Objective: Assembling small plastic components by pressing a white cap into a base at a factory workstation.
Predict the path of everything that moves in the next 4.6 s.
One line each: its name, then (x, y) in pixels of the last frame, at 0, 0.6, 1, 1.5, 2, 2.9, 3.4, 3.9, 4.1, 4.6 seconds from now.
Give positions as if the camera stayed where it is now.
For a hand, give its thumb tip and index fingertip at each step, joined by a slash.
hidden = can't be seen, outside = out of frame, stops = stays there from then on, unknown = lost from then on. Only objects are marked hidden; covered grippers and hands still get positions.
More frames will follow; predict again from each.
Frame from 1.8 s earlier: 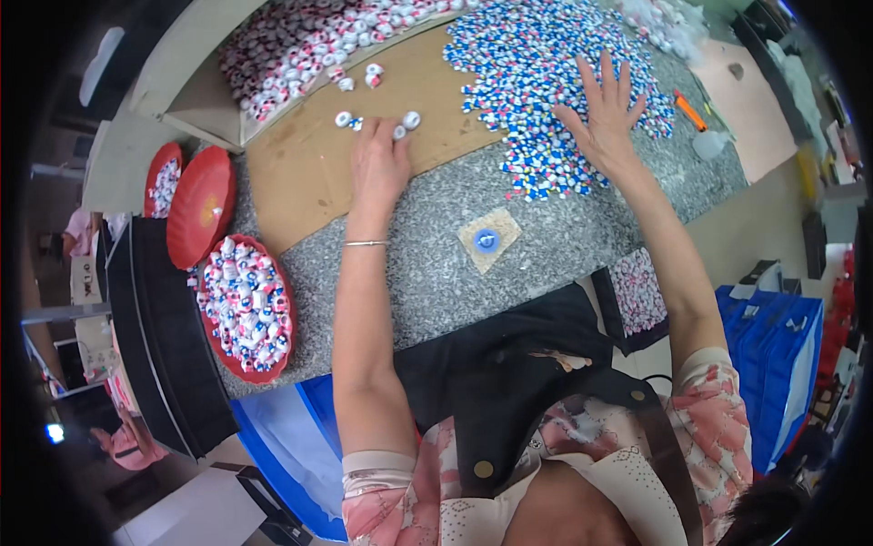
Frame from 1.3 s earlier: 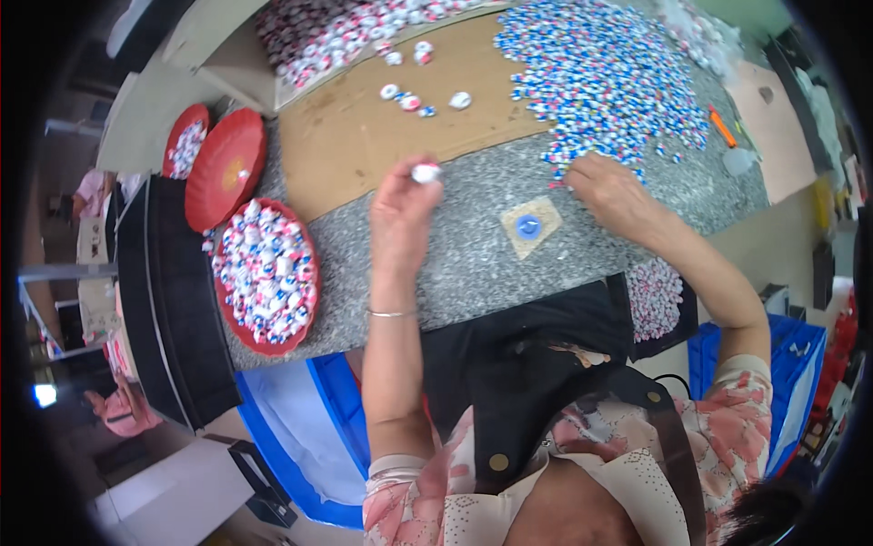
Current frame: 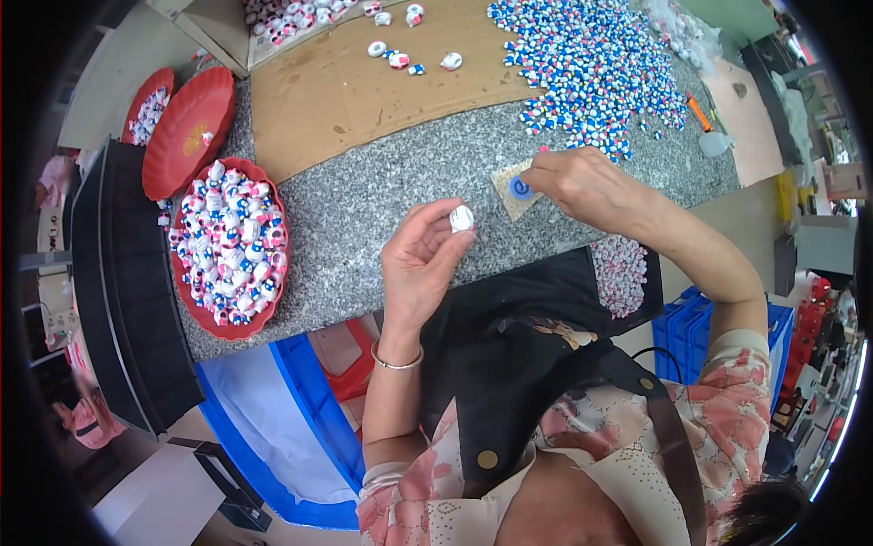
white and pink toy head: (461, 218) (479, 207) (512, 227) (486, 248) (214, 246) hidden hidden hidden hidden hidden
white and pink toy head: (398, 60) (398, 60) (398, 60) (398, 60) (398, 60) (398, 60) (398, 60) (448, 47) (467, 43) (507, 31)
small blue and white toy body: (520, 186) (523, 184) (527, 218) (502, 245) hidden hidden hidden hidden hidden hidden
left hand: (469, 236)/(459, 202) (485, 223)/(476, 191) (511, 239)/(515, 206) (483, 253)/(491, 236) (216, 251)/(207, 232) (442, 157)/(442, 142) (393, 77)/(390, 65) (420, 37)/(426, 30) (437, 38)/(442, 31) (500, 48)/(497, 34)
right hand: (550, 187)/(540, 181) (539, 191)/(530, 183) (536, 222)/(525, 217) (524, 234)/(515, 230) (528, 145)/(524, 137) (591, 201)/(587, 189) (590, 200)/(585, 189) (587, 148)/(583, 116) (587, 142)/(585, 104) (586, 137)/(583, 98)

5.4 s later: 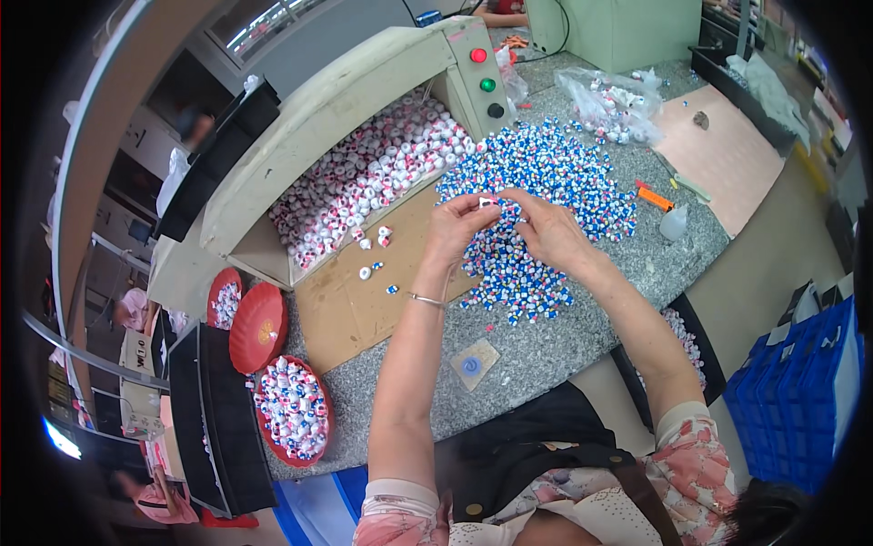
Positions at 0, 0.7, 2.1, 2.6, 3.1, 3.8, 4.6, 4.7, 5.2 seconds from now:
white and pink toy head: (487, 203) (501, 198) (433, 380) (424, 389) (462, 387) (342, 401) hidden hidden hidden
white and pink toy head: (364, 273) (364, 273) (364, 273) (364, 273) (364, 273) (364, 273) (394, 331) (398, 339) (421, 380)
small blue and white toy body: hidden hidden (510, 357) (472, 364) (470, 377) (349, 392) hidden hidden hidden
left hand: (495, 209)/(494, 196) (508, 201)/(508, 193) (434, 392)/(431, 369) (434, 400)/(424, 376) (469, 394)/(458, 375) (347, 407)/(340, 392) (371, 276)/(367, 265) (377, 270)/(371, 260) (417, 381)/(422, 359)
right hand: (520, 226)/(503, 192) (532, 232)/(517, 192) (518, 357)/(512, 348) (491, 363)/(477, 361) (477, 380)/(470, 376) (499, 325)/(491, 320) (545, 347)/(533, 339) (554, 350)/(543, 344) (524, 348)/(530, 347)

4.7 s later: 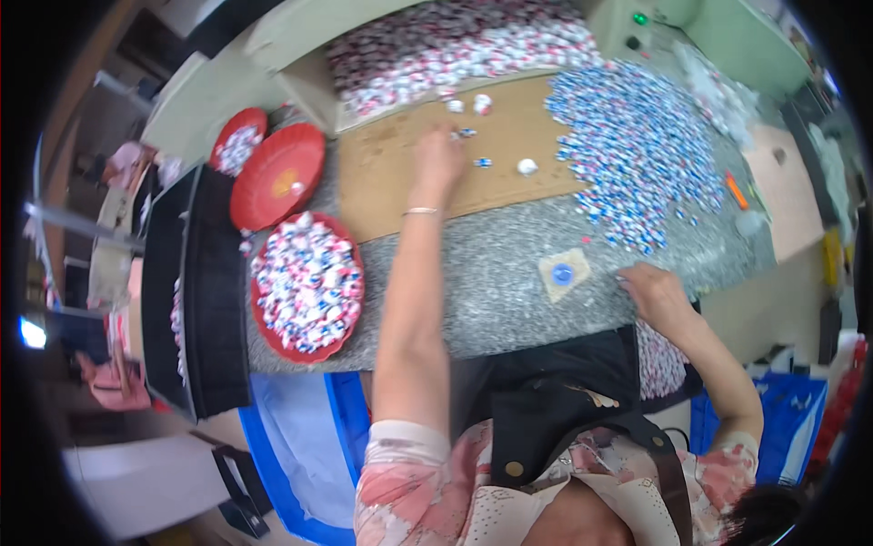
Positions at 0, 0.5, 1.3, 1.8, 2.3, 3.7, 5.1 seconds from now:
white and pink toy head: (486, 219) (503, 275) (503, 288) (518, 280) (506, 287) (517, 282) (423, 288)
small blue and white toy body: (621, 278) hidden hidden hidden hidden (565, 273) (431, 279)
left hand: (463, 140)/(459, 128) (497, 275)/(505, 251) (498, 291)/(497, 266) (515, 287)/(513, 265) (500, 292)/(501, 270) (523, 295)/(515, 268) (428, 296)/(423, 278)
right hand: (633, 287)/(626, 276) (605, 275)/(609, 275) (601, 277)/(601, 271) (595, 273)/(600, 271) (596, 276)/(598, 271) (585, 276)/(572, 267) (618, 264)/(603, 252)

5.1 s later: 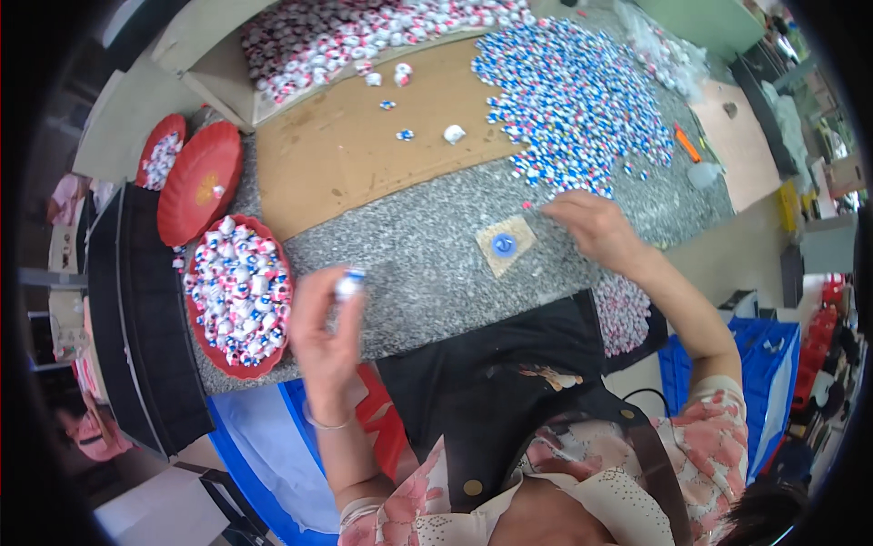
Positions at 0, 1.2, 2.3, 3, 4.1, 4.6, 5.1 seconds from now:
white and pink toy head: (453, 134) (453, 134) (483, 279) (465, 300) (467, 264) (504, 291) (317, 276)
small blue and white toy body: hidden (570, 230) hidden hidden (509, 241) (517, 289) (328, 264)
left hand: (356, 294)/(348, 275) (446, 164)/(438, 148) (479, 287)/(485, 249) (463, 311)/(459, 278) (477, 277)/(465, 249) (503, 297)/(515, 274) (322, 287)/(313, 267)
right hand: (564, 230)/(546, 218) (574, 234)/(568, 225) (524, 213)/(531, 214) (556, 229)/(555, 227) (521, 249)/(512, 240) (524, 292)/(513, 278) (536, 208)/(531, 197)

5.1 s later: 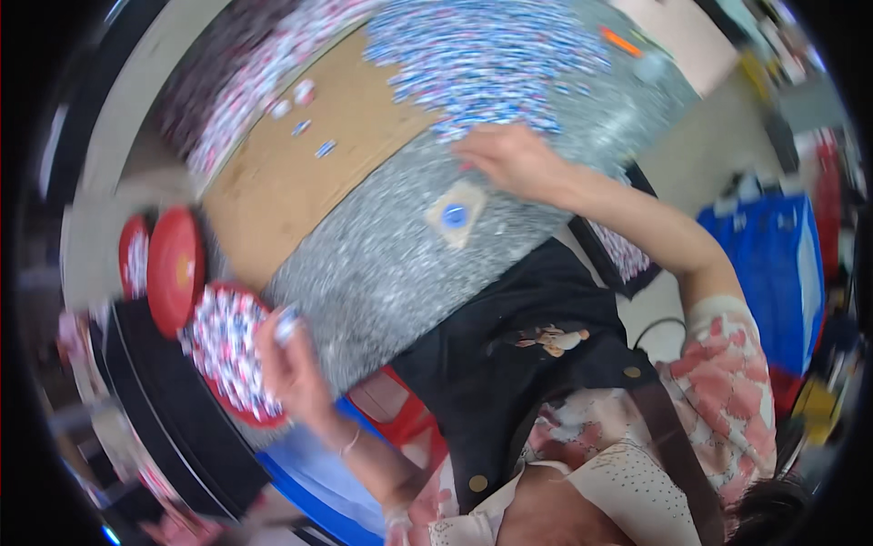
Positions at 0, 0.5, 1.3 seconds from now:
left hand: (294, 335)/(279, 322) (234, 340)/(215, 327) (285, 161)/(279, 154)
right hand: (457, 172)/(449, 164) (439, 164)/(434, 155) (508, 190)/(494, 180)

